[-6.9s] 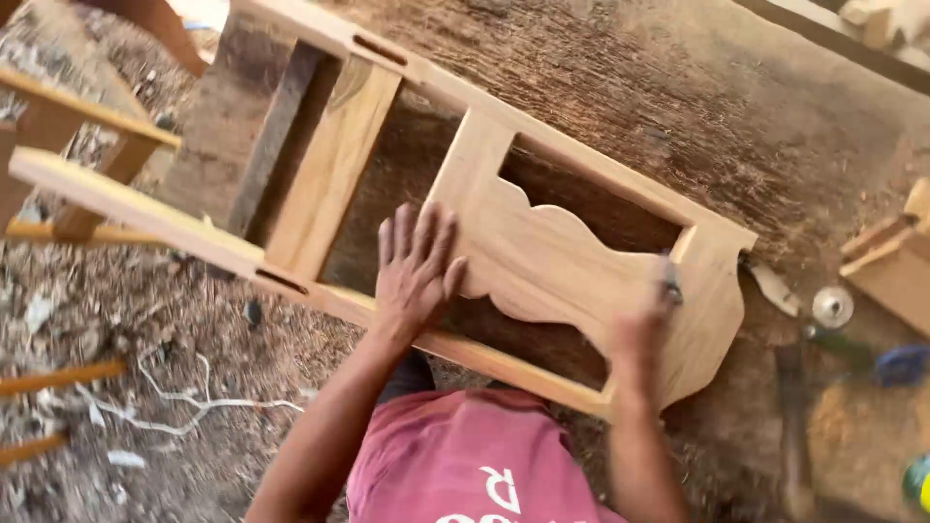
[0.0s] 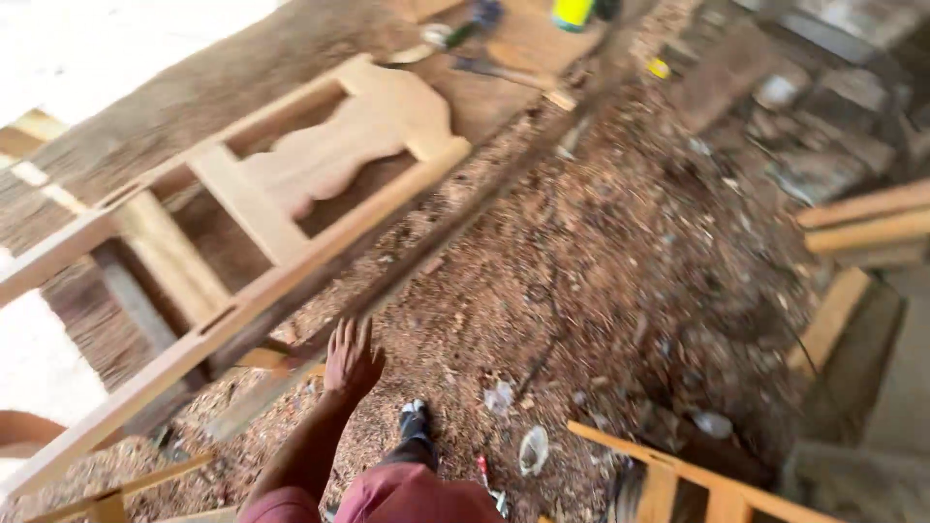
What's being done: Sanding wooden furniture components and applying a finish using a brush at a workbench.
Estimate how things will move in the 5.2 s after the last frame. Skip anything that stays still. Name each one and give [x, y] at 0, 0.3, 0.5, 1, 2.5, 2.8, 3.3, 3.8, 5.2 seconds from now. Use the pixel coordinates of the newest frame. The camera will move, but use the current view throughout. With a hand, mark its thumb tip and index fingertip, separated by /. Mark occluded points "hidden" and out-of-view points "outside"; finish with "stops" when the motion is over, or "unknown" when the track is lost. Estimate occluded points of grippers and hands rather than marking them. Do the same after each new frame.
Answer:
worn blue-grey sandpaper piece: hidden [548, 412] [547, 345] [511, 119] [470, 92] stops
left hand: [382, 354]/[368, 320] [307, 248]/[272, 228] [310, 194]/[274, 178] [368, 119]/[332, 105] [305, 233]/[266, 252] [349, 259]/[324, 272] [358, 278]/[342, 296] [338, 214]/[308, 248] [599, 4]/outside

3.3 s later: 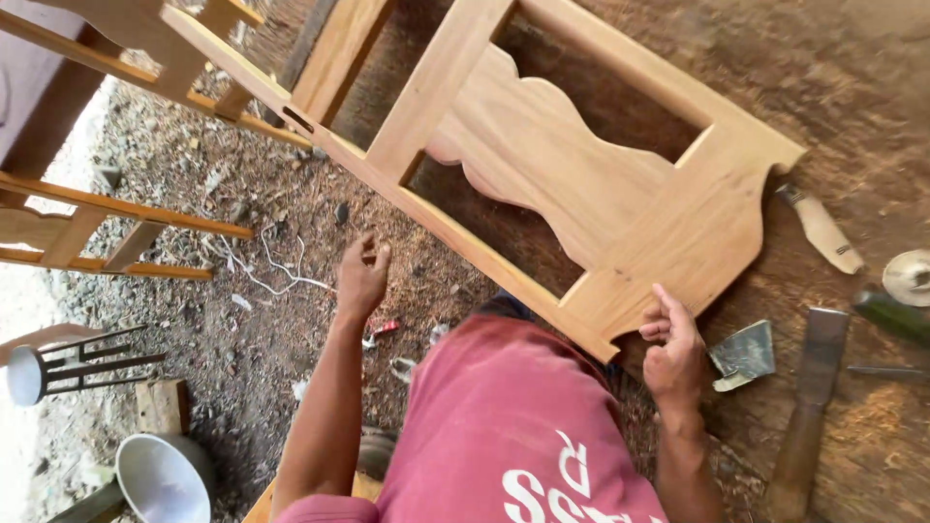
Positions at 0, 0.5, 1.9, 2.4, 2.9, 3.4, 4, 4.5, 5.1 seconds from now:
left hand: [384, 248]/[370, 231] [439, 208]/[399, 180] outside outside outside outside outside stops
right hand: [653, 334]/[663, 291] [668, 392]/[688, 327] outside outside outside outside outside outside outside

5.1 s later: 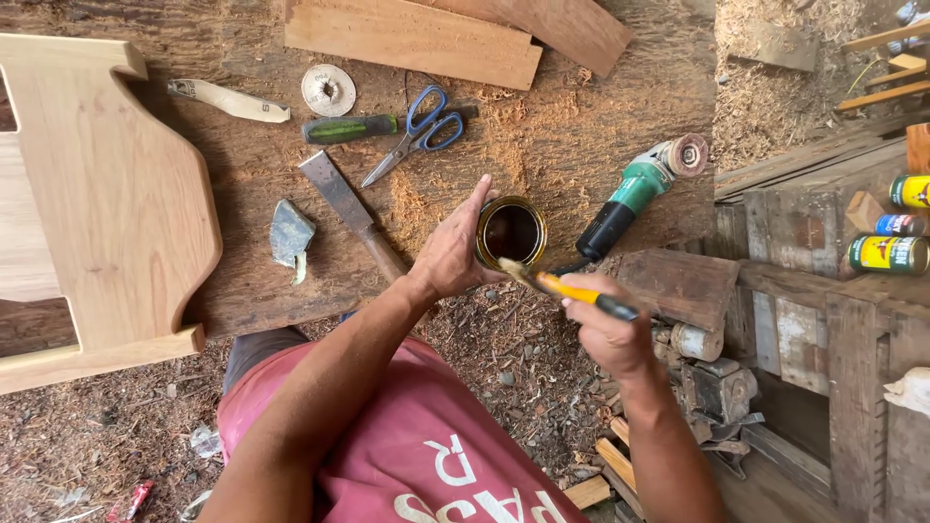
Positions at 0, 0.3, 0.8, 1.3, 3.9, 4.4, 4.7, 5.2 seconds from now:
wooden chair back frame: [80, 211] [80, 211] [80, 211] [80, 211] outside outside stops
yellow-handled paintbrush: [567, 289] [555, 234] [584, 246] [617, 255] hidden [513, 286] stops
left hand: [511, 282]/[485, 173] [513, 282]/[485, 174] [509, 284]/[485, 176] [501, 296]/[478, 181] outside outside outside outside
right hand: [582, 300]/[570, 312] [573, 248]/[559, 235] [596, 244]/[583, 233] [636, 251]/[622, 236] outside outside outside [142, 470]/[101, 444]

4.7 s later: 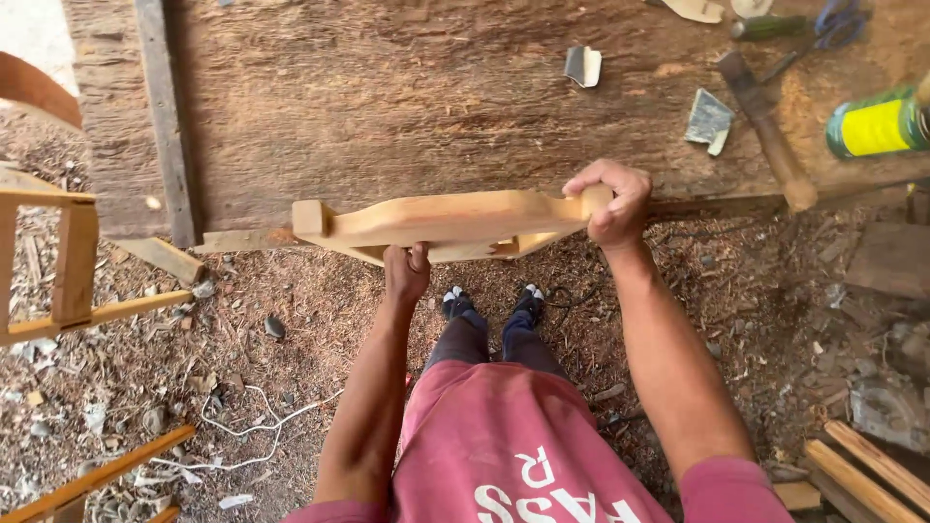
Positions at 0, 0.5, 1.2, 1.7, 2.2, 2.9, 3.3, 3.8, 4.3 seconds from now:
folded dark sandpaper with pale backing: [583, 65] [583, 65] [583, 65] [586, 55] [498, 208] [541, 185] [470, 145] [488, 192] [433, 193]
left hand: [420, 240]/[425, 255] [430, 253]/[382, 246] [500, 202]/[442, 181] [410, 223]/[365, 217] [493, 216]/[465, 185] [560, 213]/[518, 214] [361, 231]/[351, 230] [310, 200]/[311, 188] [307, 197]/[305, 185]
right hand: [601, 224]/[571, 190] [678, 231]/[661, 205] [660, 117]/[631, 91] [594, 90]/[570, 58] [579, 172]/[532, 184] [647, 97]/[576, 194] [587, 156]/[477, 152] [534, 205]/[461, 208] [509, 207]/[415, 209]

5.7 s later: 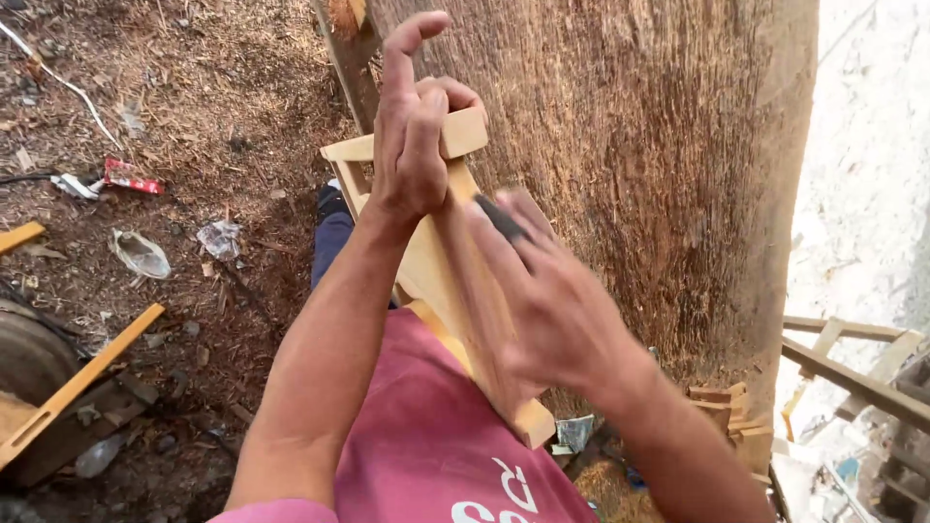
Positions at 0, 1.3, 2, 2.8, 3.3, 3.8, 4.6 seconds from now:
wooden chair back frame: [450, 283] [451, 289] [440, 282] [475, 292] [475, 292] [475, 292] [474, 325]
folded dark sandpaper with pale backing: [498, 218] [475, 183] [465, 189] [622, 216] [746, 336] [555, 377] [451, 186]
left hand: [440, 104]/[445, 30] [412, 91]/[432, 38] [417, 94]/[431, 40] [441, 171]/[441, 107] [510, 285]/[515, 235] [464, 217]/[451, 197] [439, 113]/[484, 116]
right hand: [528, 345]/[474, 217] [506, 274]/[451, 170] [496, 301]/[446, 180] [673, 348]/[578, 221] [799, 509]/[710, 335] [553, 469]/[551, 389] [468, 294]/[432, 181]

